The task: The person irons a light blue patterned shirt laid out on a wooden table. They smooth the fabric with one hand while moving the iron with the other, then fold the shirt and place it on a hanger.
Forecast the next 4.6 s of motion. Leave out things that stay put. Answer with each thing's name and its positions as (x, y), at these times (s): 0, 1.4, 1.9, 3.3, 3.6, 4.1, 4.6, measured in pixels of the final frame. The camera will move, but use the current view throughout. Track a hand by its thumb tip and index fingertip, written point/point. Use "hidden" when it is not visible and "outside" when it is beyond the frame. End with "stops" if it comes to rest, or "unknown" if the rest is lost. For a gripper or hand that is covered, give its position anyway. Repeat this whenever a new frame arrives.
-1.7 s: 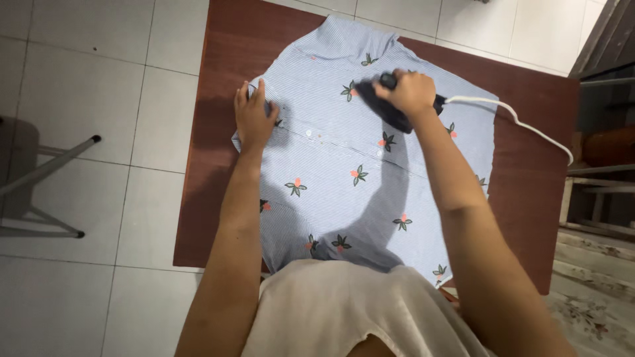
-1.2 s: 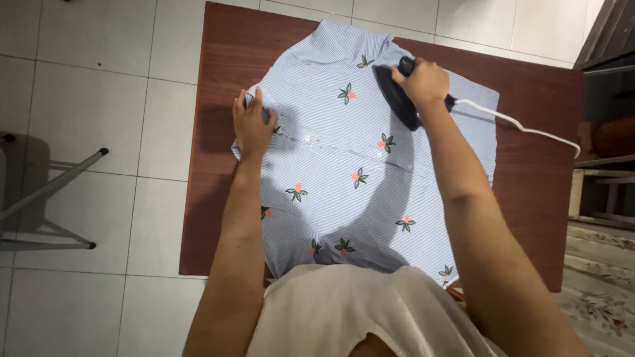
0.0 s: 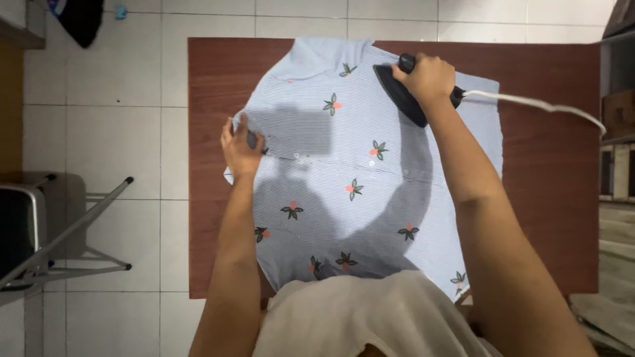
black clothes iron: (412, 92) (484, 119) (430, 142) (452, 158) (464, 159) (486, 148) (490, 127)
right hand: (394, 67)/(418, 65) (474, 92)/(497, 95) (410, 123)/(433, 124) (431, 150)/(456, 148) (443, 146)/(470, 148) (477, 118)/(500, 129) (484, 96)/(509, 107)

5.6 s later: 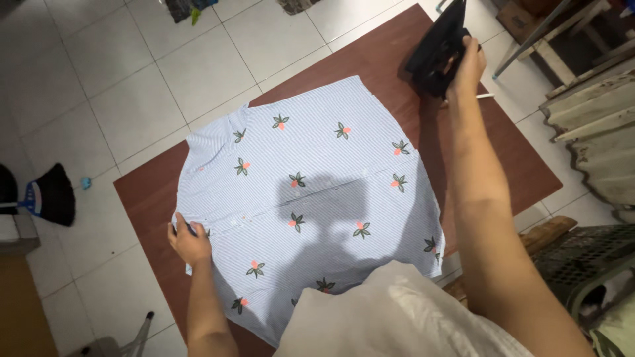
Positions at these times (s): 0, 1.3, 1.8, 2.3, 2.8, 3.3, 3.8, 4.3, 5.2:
black clothes iron: (438, 55) (431, 74) stops
left hand: (192, 224)/(176, 214) (218, 248)/(193, 244) outside outside outside outside outside outside outside
right hand: (468, 36)/(461, 43) (480, 82)/(493, 84) (321, 234)/(320, 231) (290, 305)/(273, 303) (253, 297)/(233, 301) (247, 297)/(227, 305) (251, 312)/(231, 322) (268, 318)/(248, 326) (276, 314)/(263, 319)

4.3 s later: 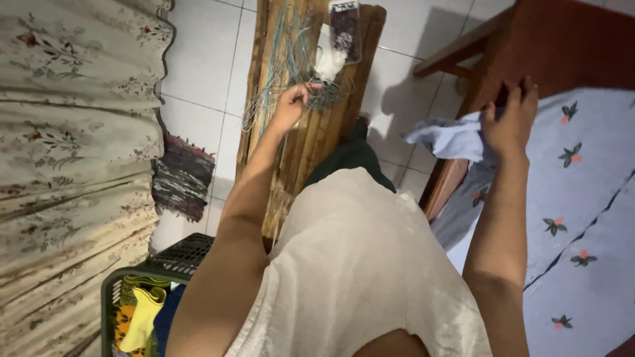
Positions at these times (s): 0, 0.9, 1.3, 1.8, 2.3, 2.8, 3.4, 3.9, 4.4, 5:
light blue patterned shirt: (568, 238) (568, 238) (568, 238) (568, 238) (568, 238) (568, 238) (567, 231) (607, 227) (604, 237) (584, 243)
thin wire hanger: (273, 99) (269, 97) (307, 63) (593, 184) outside outside outside outside outside outside
left hand: (301, 105)/(303, 102) (272, 89)/(270, 92) (335, 72)/(321, 81) outside outside outside (621, 122)/outside outside outside outside
right hand: (490, 108)/(509, 83) (486, 120)/(498, 103) (495, 148)/(494, 139) (551, 204)/(530, 173) (556, 225)/(544, 217) (574, 261)/(570, 249) outside outside outside outside

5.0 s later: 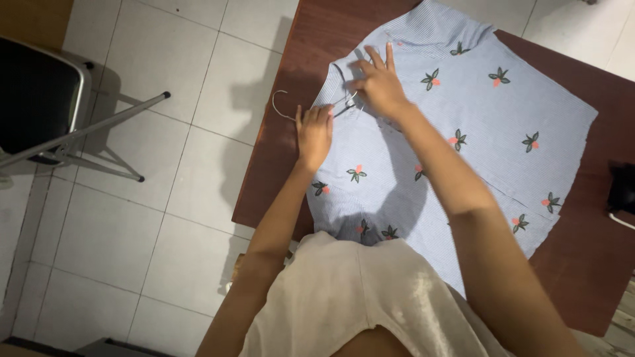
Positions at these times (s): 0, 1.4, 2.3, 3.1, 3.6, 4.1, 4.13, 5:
light blue patterned shirt: (444, 157) (444, 145) stops
thin wire hanger: (337, 112) (334, 116) (316, 124) stops
left hand: (332, 117)/(331, 105) (330, 117)/(331, 114) (326, 112)/(323, 110) (360, 128)/(361, 121) (377, 124)/(376, 122) (384, 125)/(386, 118) (384, 125)/(386, 118) (380, 123)/(380, 116)
right hand: (360, 96)/(349, 87) (427, 36)/(430, 40) (374, 125)/(374, 120) (383, 124)/(383, 116) (390, 120)/(387, 120) (387, 117)/(386, 118) (387, 117)/(386, 118) (385, 125)/(385, 121)

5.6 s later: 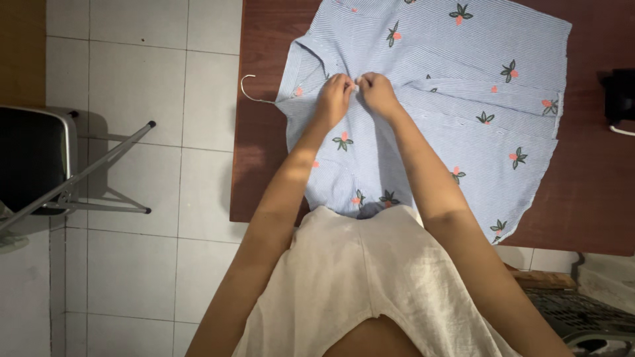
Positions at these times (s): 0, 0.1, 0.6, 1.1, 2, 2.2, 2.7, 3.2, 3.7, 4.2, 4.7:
left hand: (352, 86)/(349, 85) (352, 86)/(348, 85) (349, 87)/(348, 83) (384, 109)/(384, 97) (393, 99)/(392, 96) (395, 99)/(394, 94) (394, 105)/(399, 99) (393, 102)/(398, 95) (396, 99)/(396, 95) (392, 100)/(393, 95) (390, 101)/(393, 92)
right hand: (360, 82)/(359, 87) (358, 80)/(359, 87) (384, 92)/(380, 87) (391, 94)/(388, 90) (401, 93)/(398, 94) (405, 97)/(400, 99) (402, 96)/(397, 96) (405, 98)/(398, 98) (399, 105)/(397, 101) stops

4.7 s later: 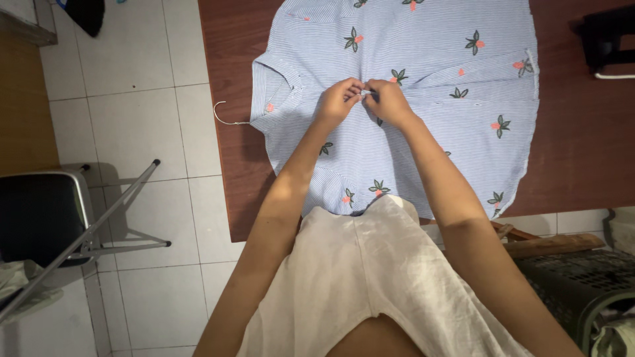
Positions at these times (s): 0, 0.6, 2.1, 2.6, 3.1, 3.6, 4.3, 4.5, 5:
left hand: (361, 97)/(363, 87) (360, 97)/(364, 92) (389, 116)/(391, 121) (391, 103)/(389, 109) (386, 100)/(385, 98) (385, 99)/(383, 98) (386, 99)/(384, 98) (382, 98)/(381, 98) (411, 105)/(412, 107)
right hand: (367, 98)/(365, 93) (376, 95)/(380, 93) (395, 91)/(393, 88) (395, 90)/(396, 90) (407, 89)/(401, 93) (401, 94)/(402, 93) (402, 90)/(401, 92) (407, 91)/(406, 89) (440, 112)/(438, 108)

